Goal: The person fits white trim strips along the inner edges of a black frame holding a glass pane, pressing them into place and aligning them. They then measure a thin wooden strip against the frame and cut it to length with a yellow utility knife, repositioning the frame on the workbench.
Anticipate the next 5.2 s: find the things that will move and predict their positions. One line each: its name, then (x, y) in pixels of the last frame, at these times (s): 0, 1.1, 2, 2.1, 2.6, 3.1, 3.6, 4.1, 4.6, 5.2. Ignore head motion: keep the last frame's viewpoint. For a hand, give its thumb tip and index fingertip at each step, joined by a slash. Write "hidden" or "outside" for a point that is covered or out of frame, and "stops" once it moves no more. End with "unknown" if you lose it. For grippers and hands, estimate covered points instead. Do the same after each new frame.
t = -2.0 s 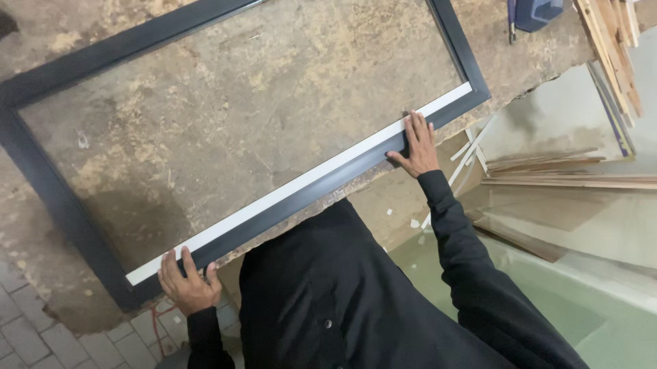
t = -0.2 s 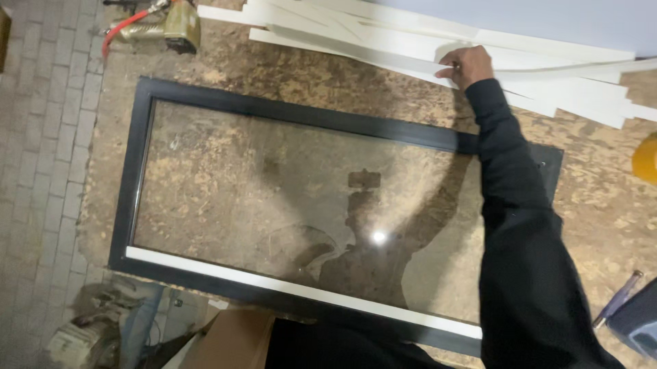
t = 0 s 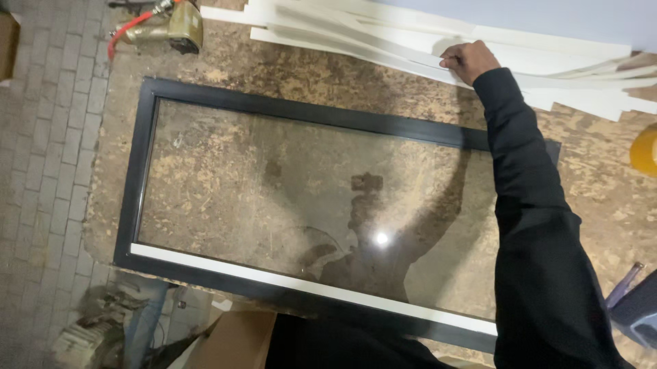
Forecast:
white trim strip: (467, 70) (327, 170) (347, 142) (349, 136) (348, 135) (359, 136) stops
white trim strip: hidden hidden hidden hidden hidden (453, 60) (456, 55) (470, 58) (382, 191) (337, 158)
left hand: (213, 339)/(183, 327) (247, 145)/(255, 138) (311, 160)/(297, 129) (317, 154)/(300, 124) (315, 143)/(304, 118) (278, 215)/(266, 189) (208, 309)/(188, 295) (236, 268)/(214, 245) (267, 181)/(278, 162) (225, 152)/(230, 127)
right hand: (430, 59)/(434, 51) (449, 185)/(448, 164) (471, 166)/(508, 150) (475, 165)/(510, 150) (483, 161)/(518, 149) (458, 72)/(467, 41) (448, 60)/(458, 49) (479, 60)/(474, 56) (403, 203)/(390, 195) (412, 173)/(398, 159)

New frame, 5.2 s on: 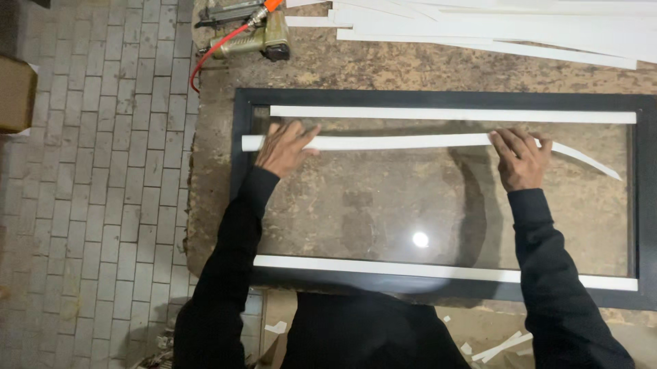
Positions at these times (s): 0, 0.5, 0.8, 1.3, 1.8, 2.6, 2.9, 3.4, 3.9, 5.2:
white trim strip: (431, 140) (424, 116) (423, 117) (431, 118) (426, 118) (428, 122) (428, 122) (428, 123) (432, 123) (443, 116)
left hand: (315, 153)/(319, 128) (320, 117)/(319, 95) (313, 118)/(315, 101) (306, 127)/(299, 110) (302, 129)/(292, 113) (295, 135)/(287, 121) (292, 135)/(287, 121) (291, 135)/(285, 121) (294, 136)/(282, 122) (295, 130)/(277, 112)
right hand: (504, 145)/(490, 133) (482, 124)/(472, 112) (479, 123)/(469, 112) (475, 121)/(472, 111) (484, 120)/(530, 106) (577, 111)/(631, 113) (580, 113)/(634, 115) (565, 127)/(631, 119) (568, 121)/(626, 119) unknown

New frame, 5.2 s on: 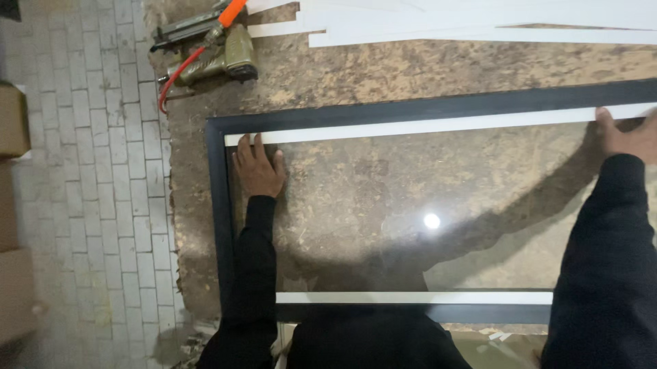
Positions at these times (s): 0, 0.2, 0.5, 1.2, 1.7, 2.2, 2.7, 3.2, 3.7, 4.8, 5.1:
yellow utility knife: outside outside outside outside outside outside outside (527, 254) (588, 272) (587, 340) (503, 351)
thin wooden strip: hidden hidden hidden outside outside outside outside outside outside outside (576, 233)
left hand: (279, 146)/(258, 129) (277, 148)/(252, 128) (317, 201)/(307, 181) (409, 246)/(398, 234) (476, 275)/(452, 258) (555, 264)/(541, 235) (621, 295)/(617, 250) (528, 265)/(520, 229) (585, 282)/(580, 246) (593, 332)/(549, 293) (511, 346)/(471, 305)

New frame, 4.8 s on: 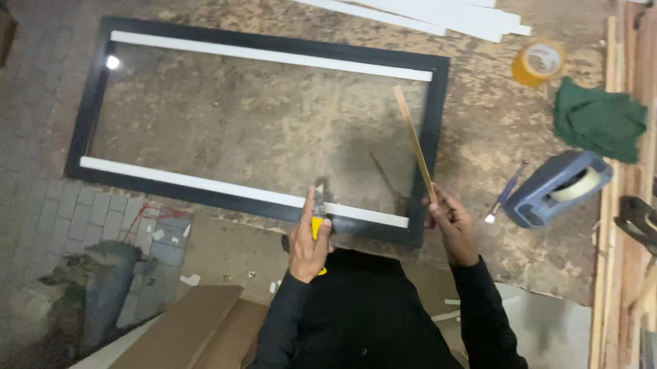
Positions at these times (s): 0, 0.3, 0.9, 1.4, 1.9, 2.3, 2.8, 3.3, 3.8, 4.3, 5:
yellow utility knife: (318, 224) (239, 234) (218, 201) (202, 144) (216, 133) (210, 124) (222, 131) (203, 110) hidden hidden hidden
thin wooden strip: (415, 144) (345, 153) (268, 153) (231, 113) (250, 110) (250, 102) (256, 100) (257, 114) (253, 111) (258, 103) (258, 102)
left hand: (327, 221)/(308, 189) (271, 229)/(256, 195) (270, 208)/(261, 193) (240, 160)/(233, 144) (256, 160)/(253, 144) (251, 163)/(251, 137) (264, 164)/(261, 142) (248, 146)/(235, 117) (258, 117)/(253, 84) (267, 120)/(263, 88) (270, 118)/(263, 87)
right hand: (433, 207)/(432, 186) (370, 205)/(372, 187) (283, 202)/(285, 191) (263, 104)/(269, 84) (261, 103)/(274, 77) (263, 111)/(278, 80) (270, 117)/(279, 83) (269, 129)/(282, 90) (271, 142)/(272, 90) (273, 142)/(273, 92) (276, 141)/(272, 93)

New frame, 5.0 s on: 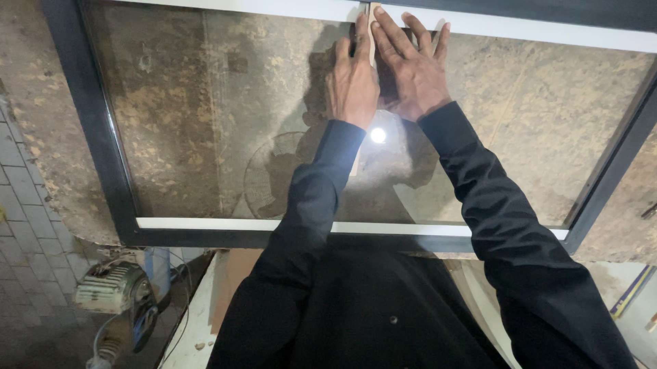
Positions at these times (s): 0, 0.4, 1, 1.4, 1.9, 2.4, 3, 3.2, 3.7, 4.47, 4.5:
thin wooden strip: (372, 56) (361, 112) (355, 118) (353, 120) (351, 152) (351, 157) (353, 151) (353, 152) (351, 167) stops
left hand: (366, 67)/(360, 14) (356, 54)/(360, 9) (360, 39)/(361, 26) (356, 51)/(356, 34) (357, 70)/(353, 34) (359, 56)/(355, 13) (361, 50)/(362, 37) (364, 46)/(364, 40) (363, 67)/(355, 44) (367, 52)/(361, 34) (368, 52)/(361, 36)
right hand: (377, 103)/(376, 24) (364, 118)/(376, 26) (361, 115)/(372, 28) (359, 111)/(370, 26) (360, 104)/(369, 25) (365, 108)/(372, 23) (365, 109)/(373, 27) (362, 110)/(373, 28) (368, 105)/(375, 29) stops

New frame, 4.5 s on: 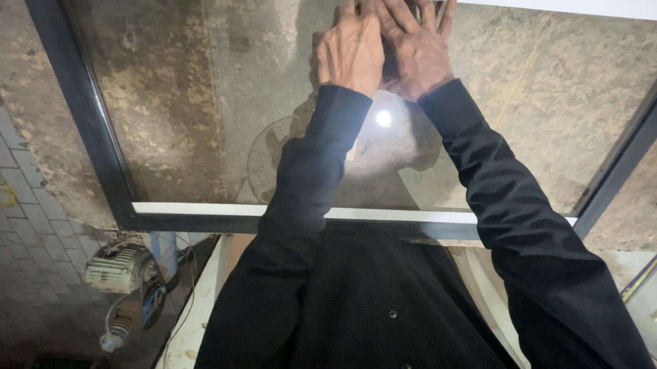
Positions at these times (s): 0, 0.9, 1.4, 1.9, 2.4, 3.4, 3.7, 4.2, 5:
left hand: (370, 24)/(363, 6) (366, 42)/(356, 12) (364, 29)/(361, 7) (372, 20)/(370, 17) (364, 44)/(354, 18) (373, 21)/(370, 19) (367, 39)/(360, 28) (364, 31)/(360, 8) (371, 21)/(369, 18)

